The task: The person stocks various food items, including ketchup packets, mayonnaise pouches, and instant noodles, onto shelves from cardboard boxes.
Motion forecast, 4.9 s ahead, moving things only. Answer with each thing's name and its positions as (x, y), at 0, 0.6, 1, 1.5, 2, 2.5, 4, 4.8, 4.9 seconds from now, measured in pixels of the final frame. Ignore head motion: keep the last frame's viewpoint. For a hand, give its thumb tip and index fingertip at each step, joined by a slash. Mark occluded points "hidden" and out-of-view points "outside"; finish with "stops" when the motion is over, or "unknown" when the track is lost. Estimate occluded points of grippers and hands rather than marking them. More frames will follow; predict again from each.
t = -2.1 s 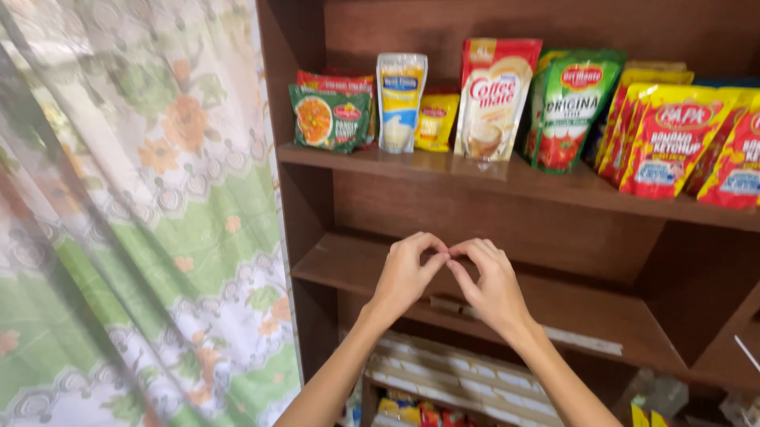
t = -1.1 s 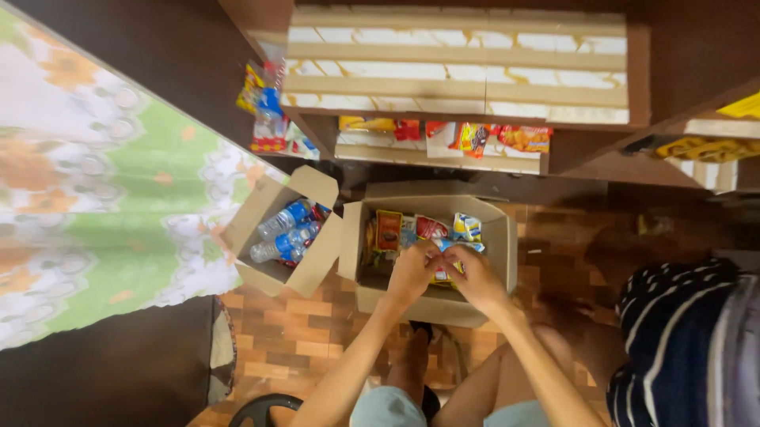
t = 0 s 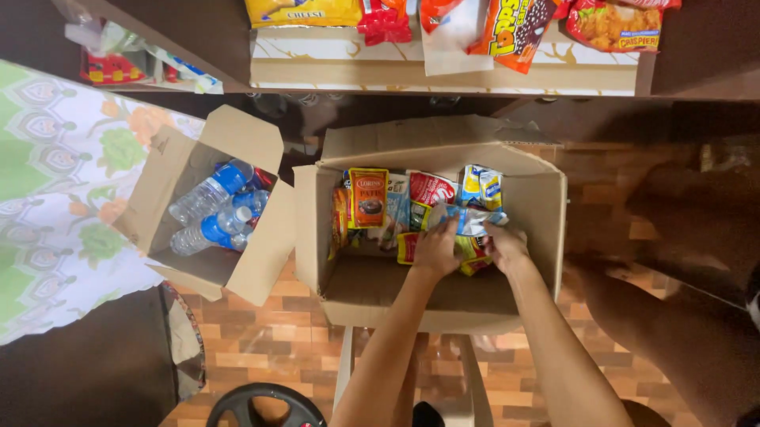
Best Foods mayonnaise pouch: (467, 221) outside hidden hidden hidden hidden hidden hidden hidden
left hand: (464, 258)/(455, 217) (519, 424)/(491, 358) unknown
right hand: (485, 224)/(487, 229) (566, 376)/(563, 354) outside unknown

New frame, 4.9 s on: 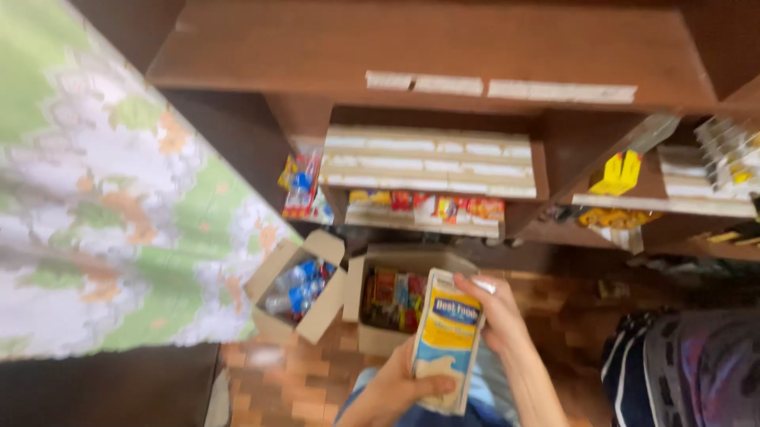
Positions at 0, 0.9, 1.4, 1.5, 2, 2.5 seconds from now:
Best Foods mayonnaise pouch: (449, 342) (433, 361) (441, 358) (443, 355) (442, 354) (435, 363)
left hand: (452, 393)/(456, 344) (401, 304)/(409, 310) (418, 297)/(423, 311) (433, 310)/(435, 303) (443, 314)/(446, 309) (426, 299)/(420, 288)
right hand: (458, 286)/(457, 292) (454, 324)/(432, 330) (464, 318)/(439, 326) (465, 318)/(443, 325) (463, 320)/(441, 325) (452, 324)/(432, 329)

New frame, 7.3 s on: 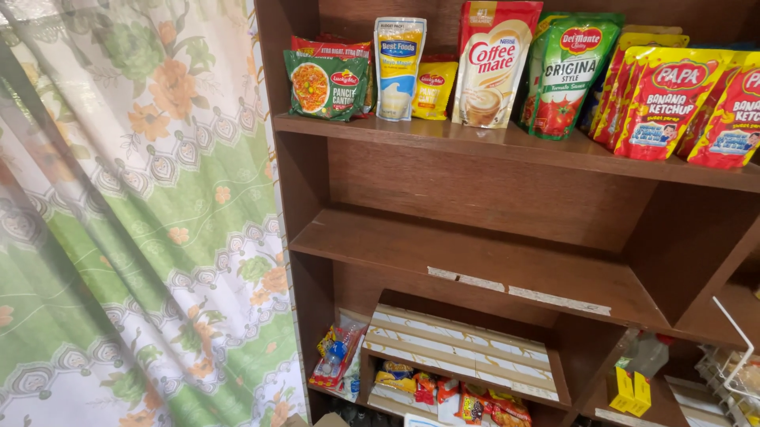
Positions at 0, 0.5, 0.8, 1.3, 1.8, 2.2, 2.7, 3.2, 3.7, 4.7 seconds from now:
Best Foods mayonnaise pouch: hidden hidden (454, 405) (478, 304) (470, 150) (464, 58) (404, 77) (394, 79) stops

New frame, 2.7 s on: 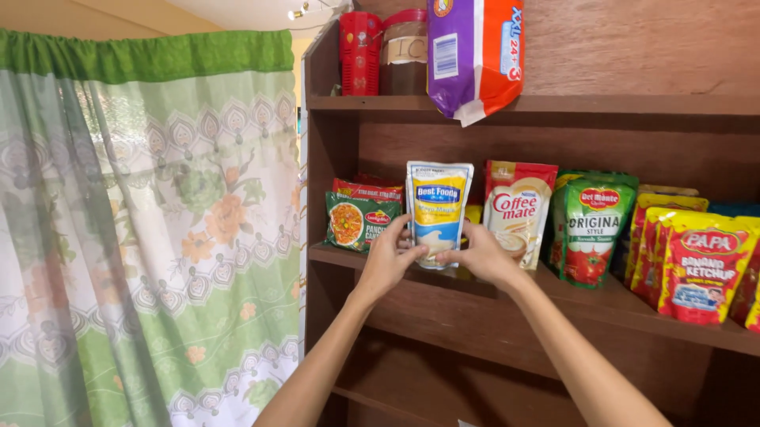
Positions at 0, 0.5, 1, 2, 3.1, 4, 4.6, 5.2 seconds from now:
Best Foods mayonnaise pouch: (437, 215) (427, 214) (423, 207) (426, 211) hidden hidden hidden hidden
left hand: (426, 247)/(413, 214) (413, 246)/(406, 229) (413, 248)/(408, 232) (417, 255)/(414, 242) outside outside outside outside
right hand: (436, 258)/(439, 238) (422, 254)/(433, 240) (415, 249)/(431, 239) (442, 245)/(454, 241) outside outside outside outside

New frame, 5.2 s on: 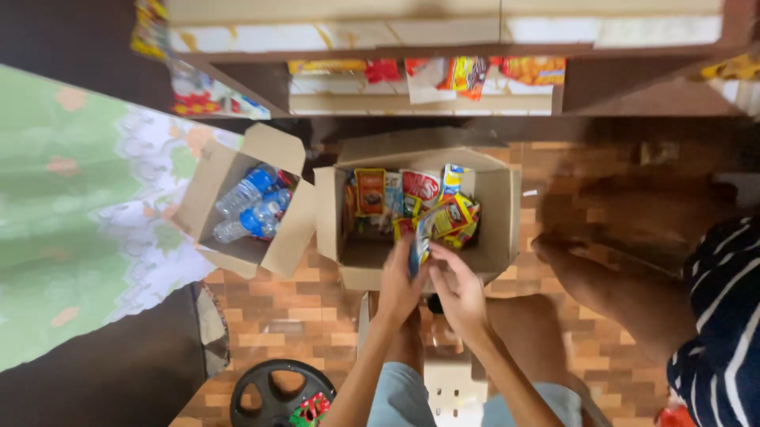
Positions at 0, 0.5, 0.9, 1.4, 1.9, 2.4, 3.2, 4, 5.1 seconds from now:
Best Foods mayonnaise pouch: (422, 243) (471, 404) (460, 417) (410, 380) (441, 417) (497, 406) outside outside hidden
left hand: (430, 265)/(418, 239) outside outside outside outside outside unknown
right hand: (434, 266)/(436, 246) (485, 376)/(476, 354) (491, 373)/(457, 372) outside outside outside outside unknown

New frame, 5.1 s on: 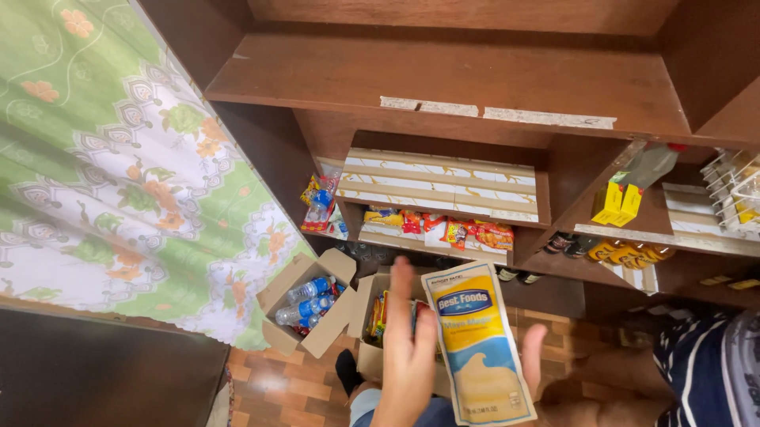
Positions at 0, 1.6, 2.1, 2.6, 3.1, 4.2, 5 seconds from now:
Best Foods mayonnaise pouch: hidden hidden hidden (319, 81) outside outside outside

